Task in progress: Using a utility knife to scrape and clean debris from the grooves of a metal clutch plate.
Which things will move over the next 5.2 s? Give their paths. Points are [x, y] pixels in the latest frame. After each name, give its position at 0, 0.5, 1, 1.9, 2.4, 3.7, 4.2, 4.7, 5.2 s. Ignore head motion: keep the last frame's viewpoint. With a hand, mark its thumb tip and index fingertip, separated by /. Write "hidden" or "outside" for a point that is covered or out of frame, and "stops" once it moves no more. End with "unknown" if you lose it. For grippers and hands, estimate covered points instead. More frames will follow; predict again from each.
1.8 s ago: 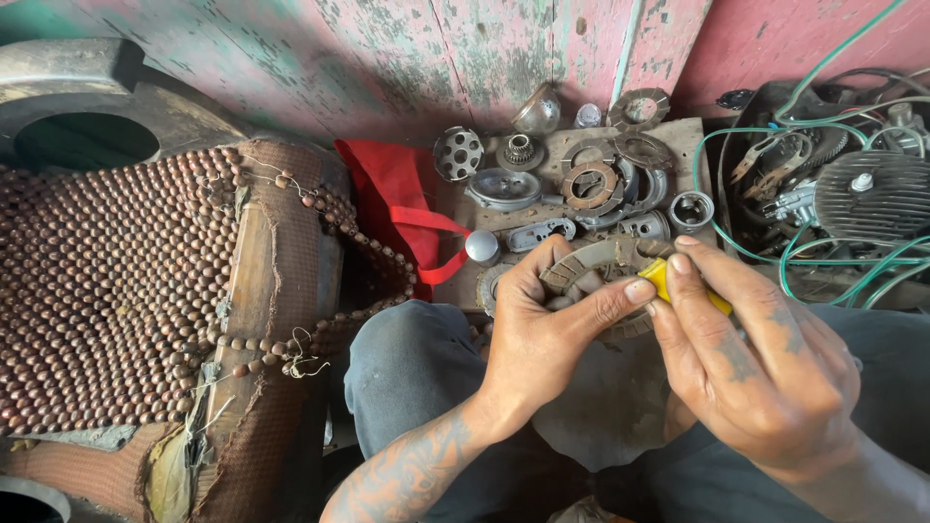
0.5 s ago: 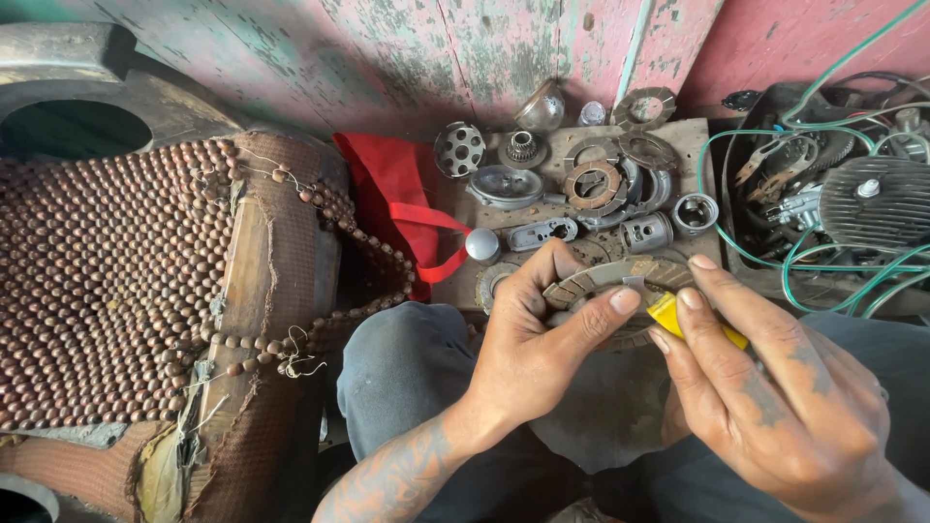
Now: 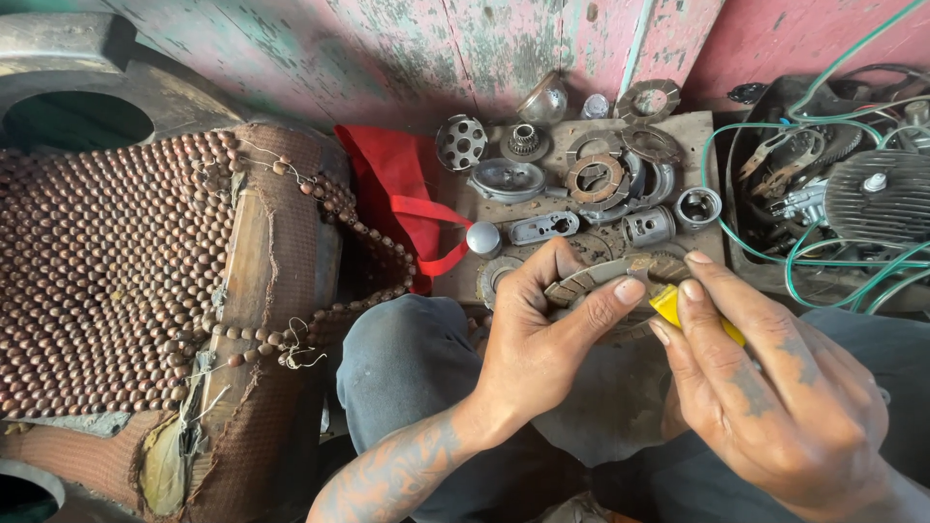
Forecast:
grooved metal clutch plate ring: [619, 293] [612, 282] [630, 272] [624, 293] [621, 295] [616, 293] [619, 287] [616, 292] [625, 290]
yellow utility knife: [689, 311] [677, 293] [691, 300] [679, 312] [680, 311] [677, 301] [670, 305] [673, 302] [678, 310]
left hand: [634, 286]/[572, 312] [631, 266]/[573, 301] [617, 263]/[631, 264] [638, 296]/[596, 303] [643, 294]/[590, 314] [641, 285]/[602, 299] [634, 287]/[594, 300] [640, 287]/[602, 304] [643, 293]/[600, 303]
right hand: [674, 330]/[686, 290] [677, 318]/[687, 271] [673, 308]/[696, 278] [663, 324]/[682, 288] [669, 325]/[688, 289] [671, 320]/[685, 278] [657, 318]/[677, 283] [667, 316]/[682, 278] [661, 324]/[682, 286]

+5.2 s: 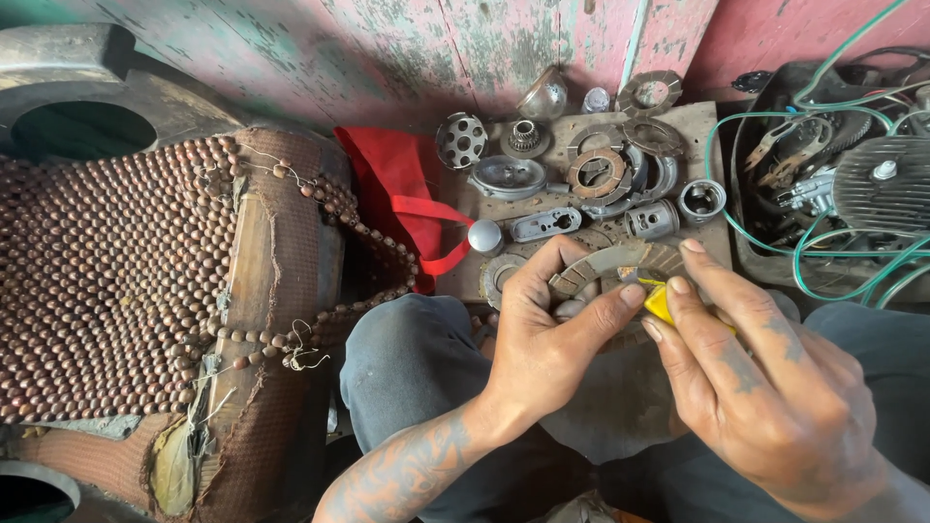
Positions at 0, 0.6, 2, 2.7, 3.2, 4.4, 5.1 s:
grooved metal clutch plate ring: [619, 288] [613, 292] [640, 273] [652, 281] [646, 279] [628, 282] [637, 284]
yellow utility knife: [674, 307] [673, 308] [733, 284] [752, 291] [696, 310] [687, 305] [692, 301]
left hand: [638, 290]/[594, 301] [633, 292]/[582, 310] [580, 243]/[596, 262] [602, 264]/[628, 271] [623, 283]/[604, 283] [637, 286]/[586, 301] [641, 283]/[596, 299]
right hand: [658, 321]/[678, 283] [662, 321]/[673, 286] [715, 294]/[736, 255] [726, 286]/[756, 265] [679, 318]/[702, 284] [663, 308]/[684, 283] [662, 309]/[686, 281]

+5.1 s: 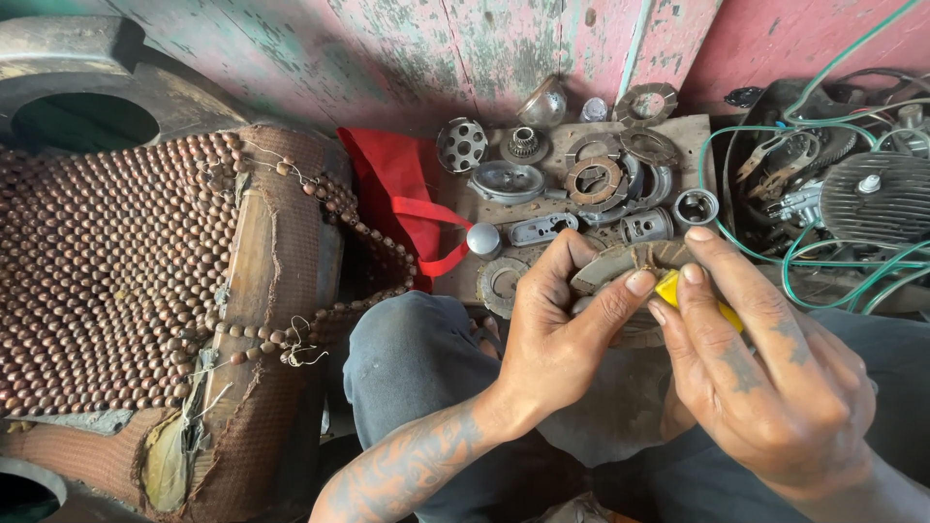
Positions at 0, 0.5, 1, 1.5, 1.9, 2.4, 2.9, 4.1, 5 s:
grooved metal clutch plate ring: [639, 279] [639, 281] [646, 293] [643, 280] [626, 285] [632, 286] [646, 288] [649, 293] [663, 265]
yellow utility knife: [692, 296] [694, 301] [705, 304] [683, 304] [667, 299] [671, 294] [684, 288] [691, 292] [768, 276]
left hand: [643, 277]/[600, 293] [640, 280]/[604, 296] [632, 272]/[603, 296] [639, 285]/[606, 291] [624, 280]/[576, 304] [631, 278]/[581, 301] [644, 274]/[608, 297] [653, 276]/[598, 303] [617, 253]/[633, 255]
right hand: [662, 304]/[685, 277] [666, 308]/[687, 280] [682, 307]/[709, 279] [671, 311]/[693, 282] [653, 310]/[671, 280] [660, 306]/[679, 277] [673, 298]/[690, 267] [678, 302]/[699, 272] [736, 270]/[770, 246]

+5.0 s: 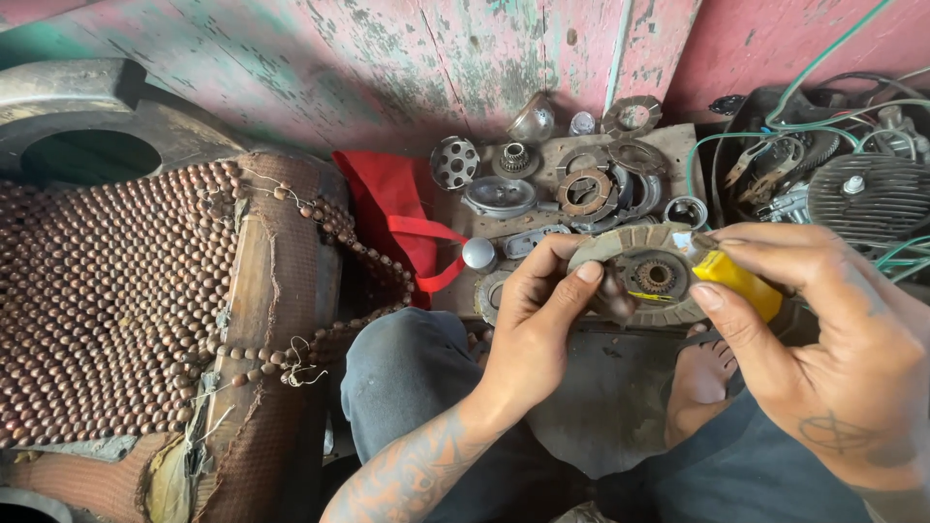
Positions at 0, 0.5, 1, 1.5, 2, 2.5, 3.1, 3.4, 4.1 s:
grooved metal clutch plate ring: [636, 275] [623, 293] [630, 284] [620, 283] stops
yellow utility knife: [732, 282] [697, 310] [694, 297] [659, 306] [658, 305] [659, 305] [660, 301] [667, 301] [666, 296]
left hand: [592, 265]/[608, 266] [573, 240]/[554, 290] [594, 275]/[594, 262] [611, 289]/[582, 282] [614, 289]/[579, 295] [609, 288]/[574, 301] stops
right hand: [703, 278]/[733, 254] [665, 316]/[686, 283] [665, 299]/[698, 275] [637, 310]/[666, 278] [639, 312]/[661, 283] [636, 313]/[656, 283] [637, 310]/[659, 275] stops

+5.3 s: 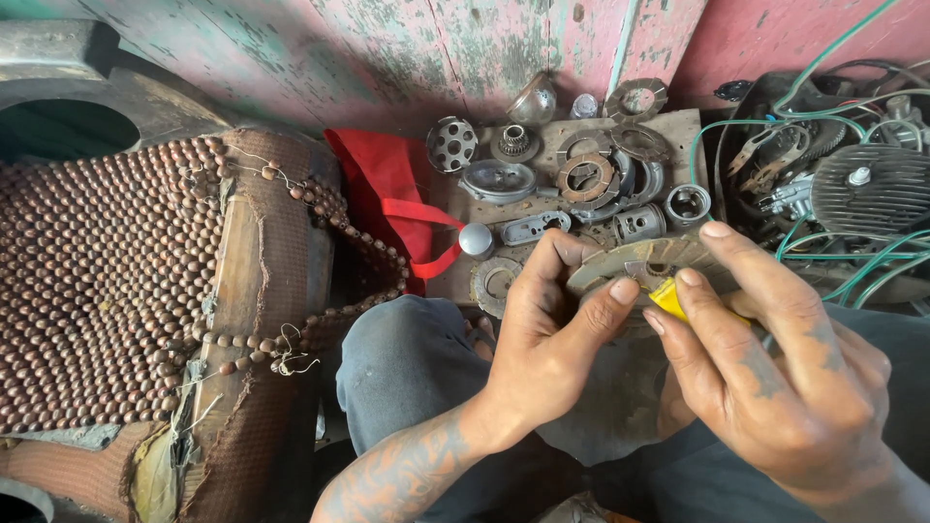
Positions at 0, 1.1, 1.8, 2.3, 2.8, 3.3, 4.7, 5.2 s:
left hand: [626, 284]/[597, 291] [629, 281]/[587, 300] [627, 283]/[592, 298] [634, 276]/[589, 304] [636, 294]/[596, 290] [637, 289]/[593, 295] [644, 277]/[601, 293] [636, 286]/[593, 292]

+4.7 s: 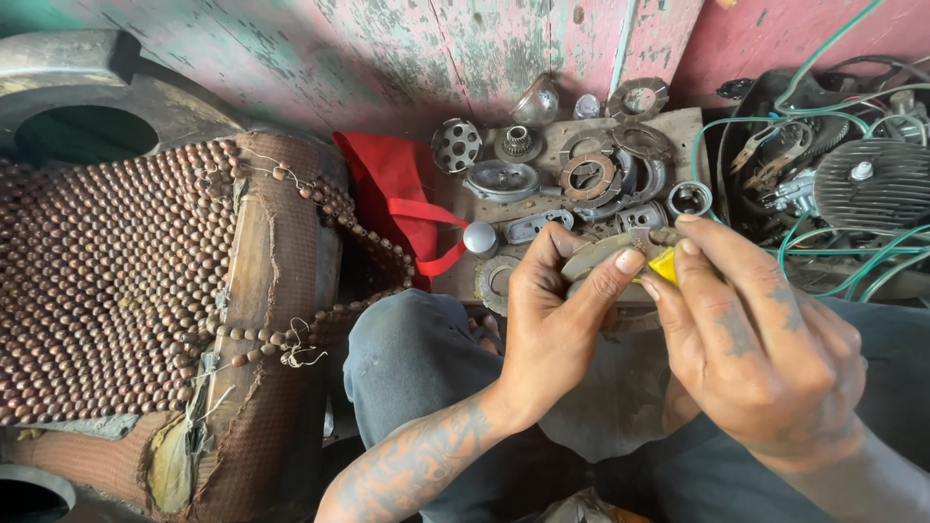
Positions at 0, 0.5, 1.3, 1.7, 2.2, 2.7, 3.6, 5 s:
grooved metal clutch plate ring: [625, 261] [623, 261] [620, 264] [617, 266] [634, 251] [616, 256] [631, 256] [672, 273]
yellow utility knife: [674, 269] [681, 290] [680, 280] [673, 269] [708, 289] [714, 347] [753, 274] [799, 293]
left hand: [630, 257]/[591, 275] [623, 266]/[584, 274] [626, 262]/[585, 273] [632, 256]/[576, 278] [582, 249]/[578, 258] [594, 282]/[589, 275] [569, 235]/[569, 256] [570, 234]/[569, 168]
right hand: [656, 283]/[685, 249] [645, 295]/[675, 268] [652, 287]/[671, 256] [656, 284]/[673, 249] [694, 291]/[696, 252] [702, 275]/[668, 309] [681, 283]/[712, 230] [734, 269]/[747, 243]

